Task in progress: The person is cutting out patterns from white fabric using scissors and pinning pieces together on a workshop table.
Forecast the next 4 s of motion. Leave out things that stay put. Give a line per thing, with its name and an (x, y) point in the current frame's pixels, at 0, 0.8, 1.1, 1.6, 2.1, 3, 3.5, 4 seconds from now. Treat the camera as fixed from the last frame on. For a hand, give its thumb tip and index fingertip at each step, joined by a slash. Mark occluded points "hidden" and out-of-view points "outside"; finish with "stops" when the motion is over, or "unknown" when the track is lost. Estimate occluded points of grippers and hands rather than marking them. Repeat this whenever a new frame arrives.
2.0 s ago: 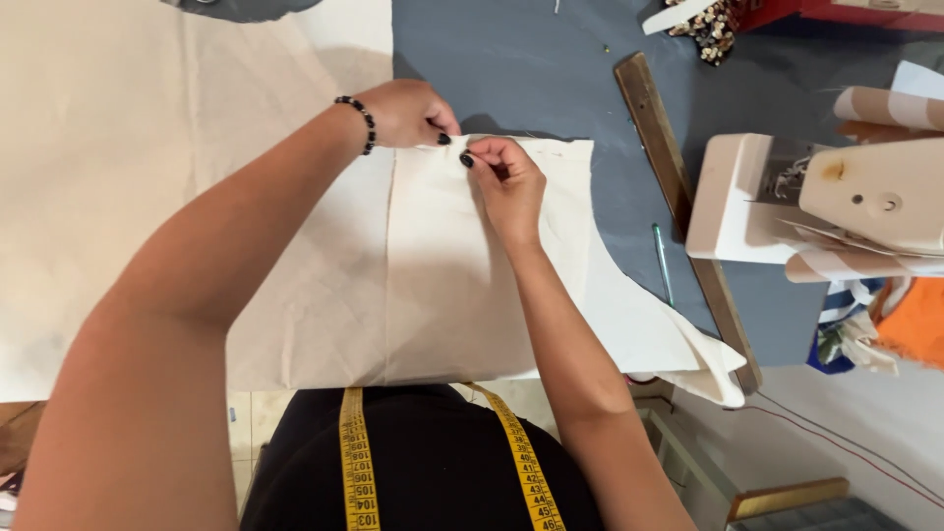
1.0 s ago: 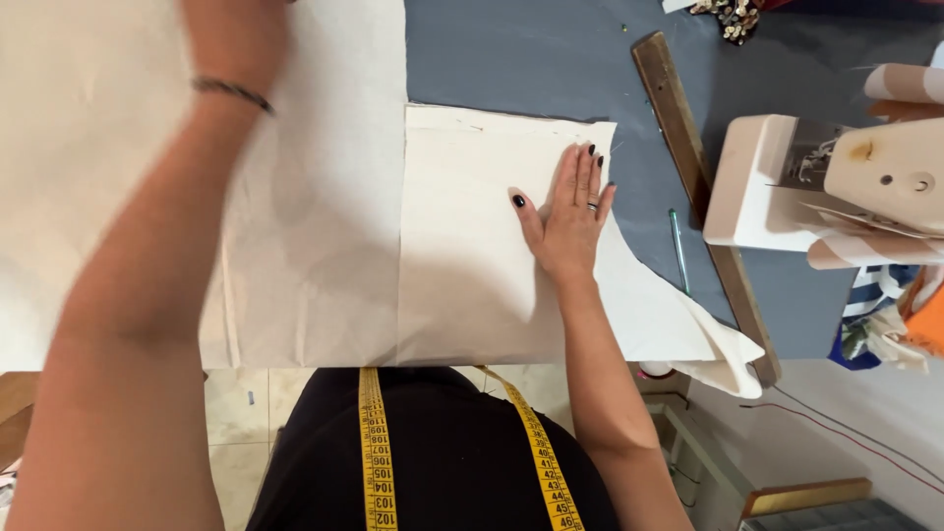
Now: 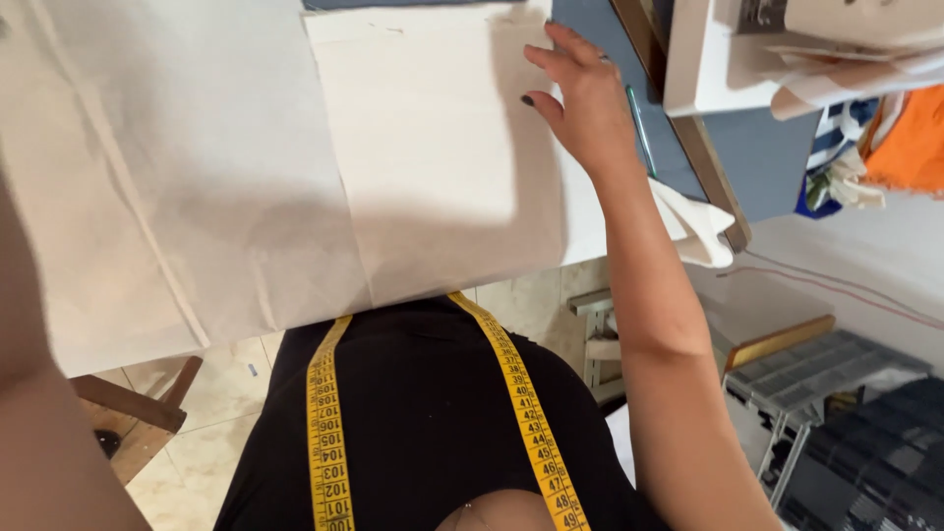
metal scissors: hidden (650, 277) (674, 384) (677, 340) (606, 318) (596, 50) outside outside
large white fabric sheet: (192, 170) (192, 170) (192, 170) (192, 170) (192, 170) (192, 170) (192, 170) (154, 219)
left hand: (375, 50)/(411, 79) (453, 277)/(459, 237) (462, 277)/(451, 226) (487, 278)/(474, 233) (489, 255)/(477, 198) (400, 117)/(372, 59) (345, 135)/(324, 89) outside
right hand: (536, 96)/(532, 53) (635, 303)/(641, 251) (649, 428)/(639, 398) (668, 383)/(656, 352) (602, 372)/(587, 332) (561, 102)/(587, 84) (455, 49)/(470, 7) (374, 46)/(380, 4)

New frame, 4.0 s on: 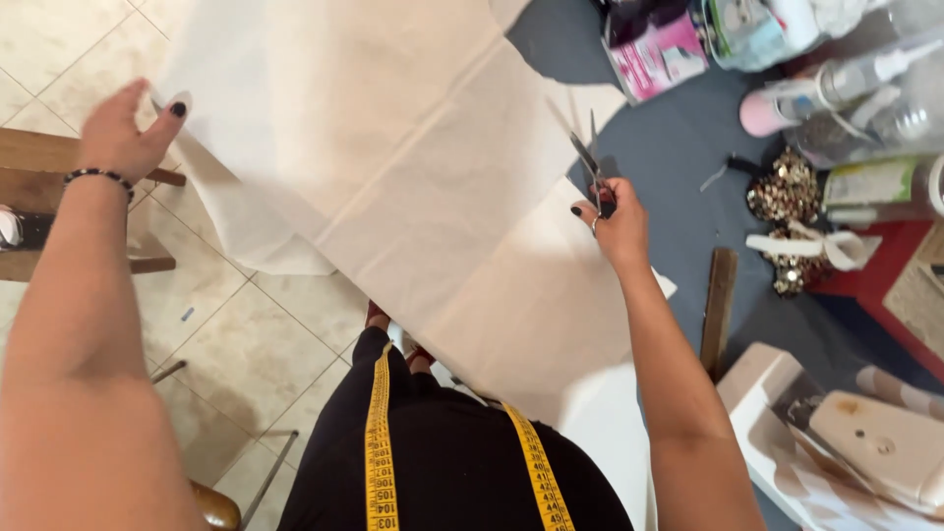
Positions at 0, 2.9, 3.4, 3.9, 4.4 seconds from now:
metal scissors: (593, 167) (663, 367) (589, 344) (575, 328) (566, 306)
large white fabric sheet: (383, 148) (353, 195) (350, 205) hidden hidden
rectangular cream pattern piece: (546, 302) (545, 312) (555, 306) (543, 291) (532, 268)
left hand: (181, 104)/(143, 82) (296, 140)/(257, 106) (285, 95)/(269, 87) unknown
right hand: (578, 204)/(600, 193) (649, 377)/(666, 379) (560, 351)/(595, 339) (542, 328)/(583, 321) (541, 314)/(577, 304)

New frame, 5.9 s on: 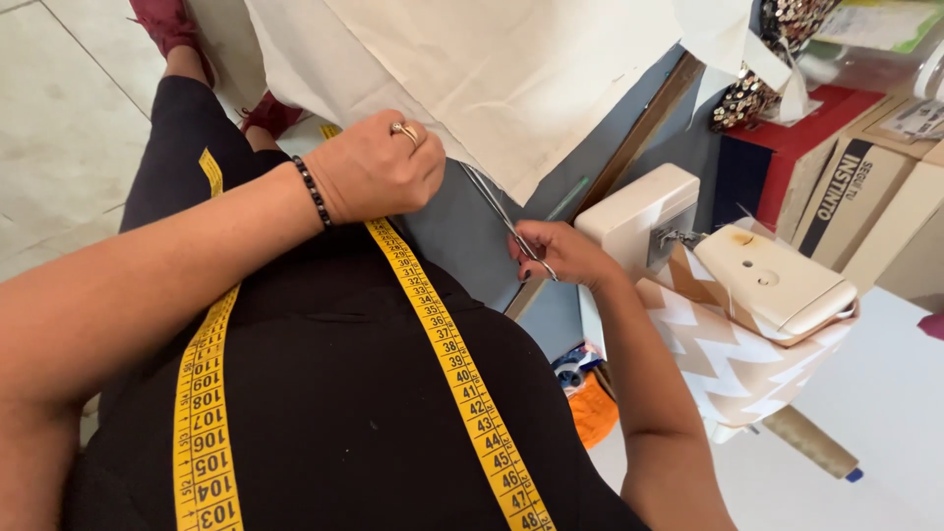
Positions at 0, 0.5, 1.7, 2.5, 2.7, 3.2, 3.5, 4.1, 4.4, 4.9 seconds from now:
metal scissors: (506, 218) (506, 205) (498, 195) (486, 179) (489, 179) (489, 177) (482, 170) (468, 156) (465, 152) (451, 138)
large white fabric sheet: (325, 66) (314, 60) (290, 56) (277, 51) (281, 48) (278, 52) (277, 49) (265, 36) (264, 36) (258, 25)
left hand: (433, 156)/(422, 159) (420, 143)/(405, 154) (415, 132)/(396, 150) (413, 147)/(406, 154) (411, 144)/(403, 156) (417, 146)/(406, 158) (414, 146)/(404, 157) (417, 152)/(411, 161) (421, 155)/(412, 165) (422, 163)/(411, 171)
right hand: (512, 278)/(512, 257) (504, 260)/(518, 244) (497, 250)/(525, 232) (486, 243)/(510, 224) (489, 245)/(511, 225) (492, 236)/(514, 223) (491, 235)/(515, 222) (475, 220)/(503, 205) (475, 224)/(497, 205) (463, 210)/(489, 189)

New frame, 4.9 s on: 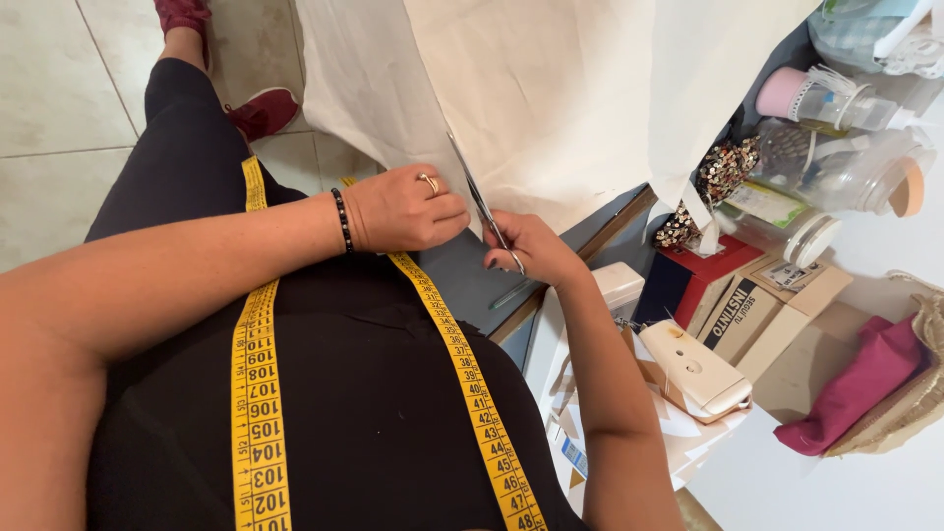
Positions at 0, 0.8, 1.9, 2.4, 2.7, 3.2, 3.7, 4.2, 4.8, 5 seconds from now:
metal scissors: (479, 201) (467, 185) (445, 143) (435, 123) (429, 112) (418, 80) (408, 55) (393, 16) (406, 79) (517, 62)
large white fabric sheet: (369, 77) (362, 72) (329, 19) (324, 1) outside outside outside outside outside outside
left hand: (462, 214)/(447, 218) (458, 230)/(449, 231) (458, 247)/(461, 250) (458, 267)/(463, 264) (465, 273)/(465, 267) (468, 277)/(463, 271) (471, 277)/(464, 273) (464, 271)/(456, 269) outside outside
right hand: (477, 260)/(496, 248) (464, 249)/(483, 237) (435, 219)/(462, 209) (422, 198)/(454, 190) (413, 186)/(454, 182) (403, 161)/(445, 159) (385, 128)/(432, 125) (379, 101)/(429, 101) (406, 165)/(452, 152) (447, 98)/(484, 120)

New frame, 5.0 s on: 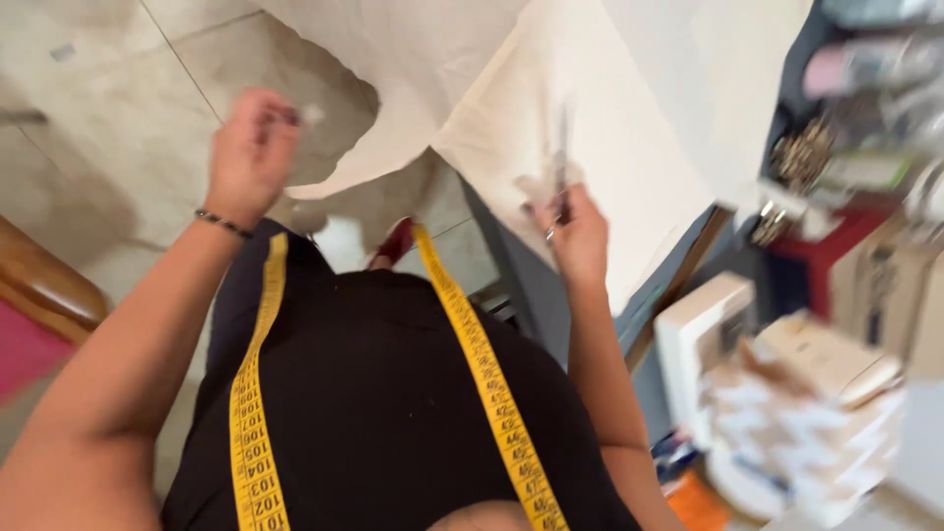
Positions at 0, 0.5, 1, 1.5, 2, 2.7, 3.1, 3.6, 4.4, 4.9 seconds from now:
metal scissors: (561, 177) (504, 232) (379, 203) (415, 144) (409, 149) (400, 163) (406, 155) (403, 160) (420, 137) (449, 95)
large white fabric sheet: (420, 44) outside outside outside outside outside outside outside outside outside
left hand: (299, 142)/(287, 124) (295, 182)/(326, 171) (325, 184)/(367, 190) (300, 184)/(358, 199) (295, 182)/(351, 200) (287, 189)/(344, 205) (281, 189)/(341, 209) (281, 187)/(335, 208) (279, 193)/(328, 217) (284, 200)/(328, 223)
right hand: (523, 216)/(552, 219) (463, 255)/(480, 256) (340, 221)/(349, 228) (337, 185)/(352, 174) (342, 185)/(349, 183) (345, 191)/(350, 195) (347, 170)/(362, 183) (350, 177)/(361, 192) (378, 144)/(378, 164) (399, 111)/(401, 131)

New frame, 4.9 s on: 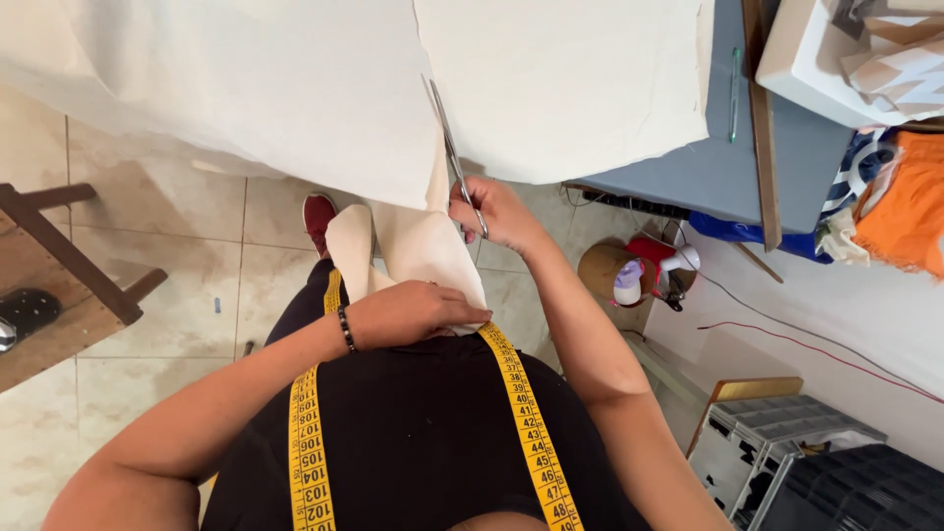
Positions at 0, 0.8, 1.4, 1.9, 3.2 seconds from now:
metal scissors: (453, 156) (444, 138) (435, 124) (431, 99) (415, 47)
large white fabric sheet: (280, 89) (261, 82) (248, 60) (245, 49) outside
right hand: (441, 207)/(452, 213) (435, 191)/(446, 202) (423, 166)/(434, 182) (415, 141)/(433, 163) (391, 73)/(411, 105)

